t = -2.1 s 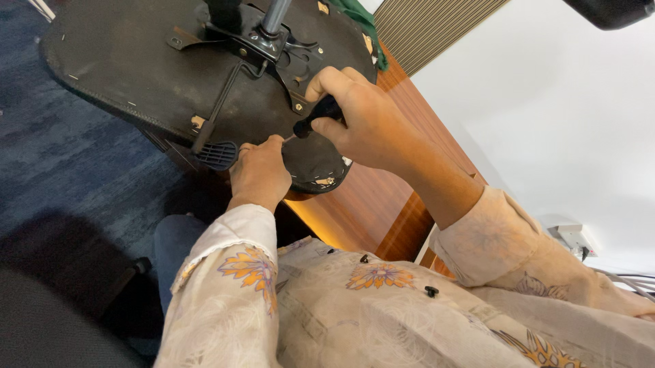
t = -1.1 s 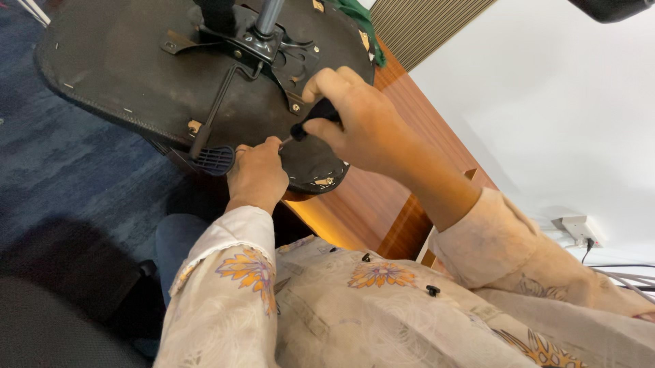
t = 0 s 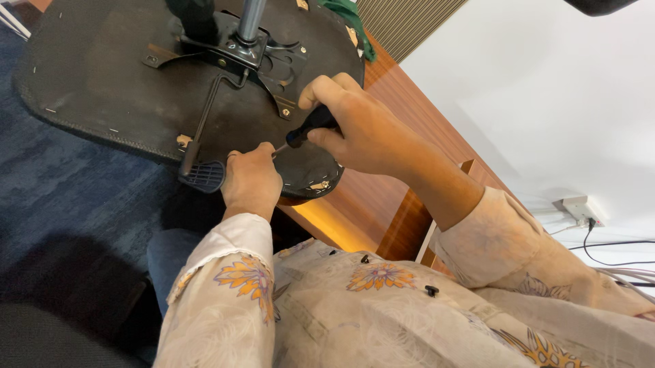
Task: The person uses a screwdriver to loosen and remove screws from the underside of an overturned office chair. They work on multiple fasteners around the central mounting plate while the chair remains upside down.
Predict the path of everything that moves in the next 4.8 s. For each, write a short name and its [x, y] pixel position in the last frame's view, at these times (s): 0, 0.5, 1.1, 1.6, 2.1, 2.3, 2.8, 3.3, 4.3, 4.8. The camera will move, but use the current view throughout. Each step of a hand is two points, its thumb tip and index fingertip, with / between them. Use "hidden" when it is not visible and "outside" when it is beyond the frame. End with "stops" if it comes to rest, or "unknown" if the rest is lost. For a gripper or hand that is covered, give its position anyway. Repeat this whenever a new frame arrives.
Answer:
right hand: [315, 141]/[308, 106] [307, 137]/[307, 105] [300, 142]/[299, 112] [301, 138]/[300, 111] [301, 142]/[296, 116] [295, 136]/[301, 112] [296, 145]/[293, 120] [303, 149]/[293, 120] [302, 144]/[294, 112] [307, 142]/[302, 109]

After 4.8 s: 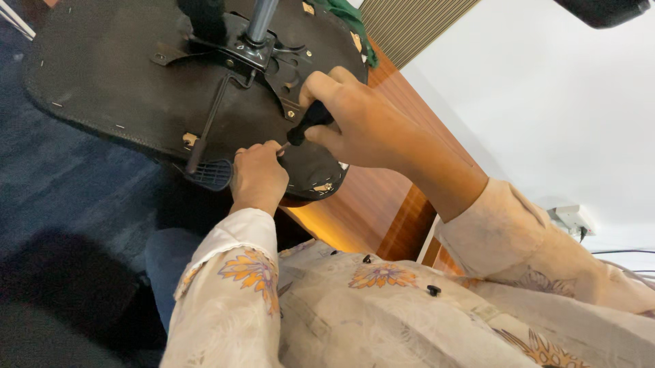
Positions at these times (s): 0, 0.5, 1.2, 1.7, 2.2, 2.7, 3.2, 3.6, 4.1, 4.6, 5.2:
right hand: [314, 141]/[310, 108] [303, 129]/[308, 104] [320, 127]/[320, 97] [299, 126]/[305, 105] [301, 124]/[307, 99] [303, 130]/[307, 107] [309, 137]/[308, 112] [316, 139]/[303, 112] [312, 141]/[295, 115] [315, 129]/[315, 98] [312, 140]/[301, 110]

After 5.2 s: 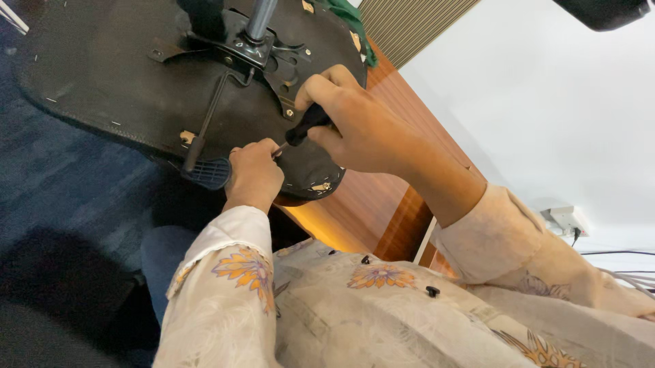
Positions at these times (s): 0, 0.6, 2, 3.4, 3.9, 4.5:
right hand: [312, 138]/[301, 108] [314, 137]/[309, 109] [310, 130]/[318, 102] [332, 139]/[323, 107] [330, 137]/[320, 106] [319, 136]/[324, 111]

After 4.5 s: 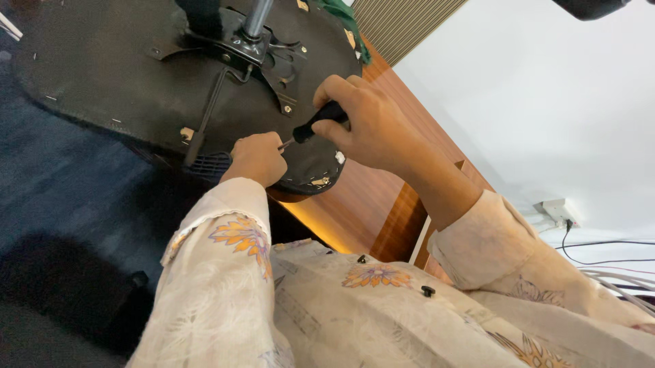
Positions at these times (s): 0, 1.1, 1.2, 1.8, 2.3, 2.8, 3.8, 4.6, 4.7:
right hand: [319, 132]/[324, 107] [311, 134]/[307, 107] [308, 131]/[307, 105] [310, 127]/[312, 103] [314, 133]/[311, 105] [325, 134]/[314, 106] [322, 139]/[312, 111] [304, 139]/[305, 114] [302, 138]/[306, 113]

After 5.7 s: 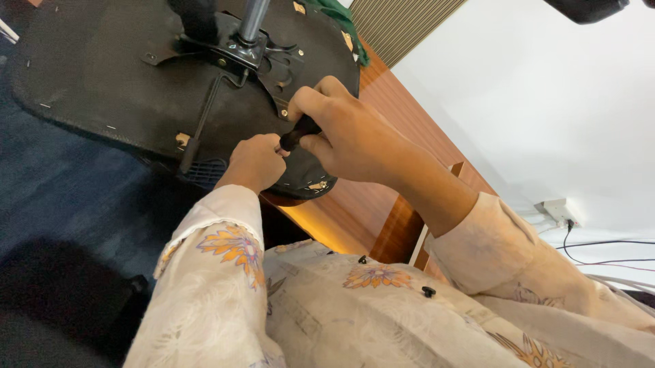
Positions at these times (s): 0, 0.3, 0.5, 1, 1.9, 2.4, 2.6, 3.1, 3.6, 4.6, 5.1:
left hand: [276, 158]/[280, 157] [270, 159]/[269, 150] [266, 162]/[265, 157] [271, 163]/[271, 163] [271, 163]/[269, 154] [271, 166]/[270, 159] [272, 166]/[269, 160] [273, 166]/[271, 163] [273, 163]/[271, 161] stops
right hand: [305, 147]/[297, 120] [300, 136]/[307, 114] [304, 144]/[303, 112] [301, 136]/[299, 111] [309, 125]/[306, 78] [300, 128]/[301, 96] [299, 130]/[301, 109] [298, 137]/[286, 115] [303, 137]/[284, 113] [298, 128]/[301, 105] [295, 130]/[298, 110]

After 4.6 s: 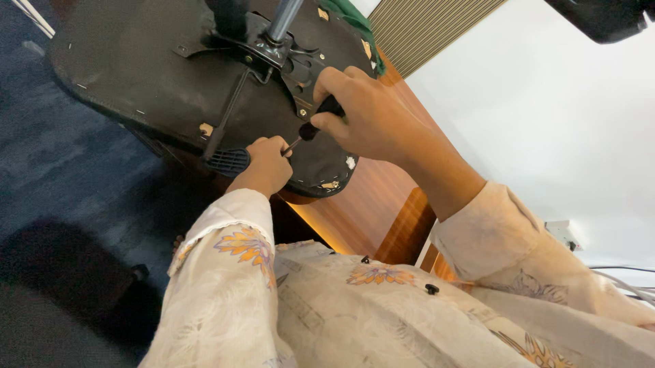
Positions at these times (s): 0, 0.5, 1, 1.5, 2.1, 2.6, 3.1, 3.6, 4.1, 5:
left hand: [284, 162]/[287, 156] [285, 161]/[288, 156] [283, 159]/[284, 153] [284, 158]/[284, 150] [285, 156]/[285, 149] [280, 156]/[279, 149] [271, 160]/[275, 144] [276, 153]/[275, 143] [278, 156]/[276, 144] [280, 161]/[279, 154]
right hand: [318, 125]/[323, 102] [315, 126]/[320, 107] [315, 122]/[323, 98] [328, 128]/[321, 97] [310, 115]/[311, 91] [312, 126]/[310, 100] [319, 130]/[310, 102] [308, 122]/[311, 100] [308, 121]/[314, 102] [316, 129]/[305, 102]

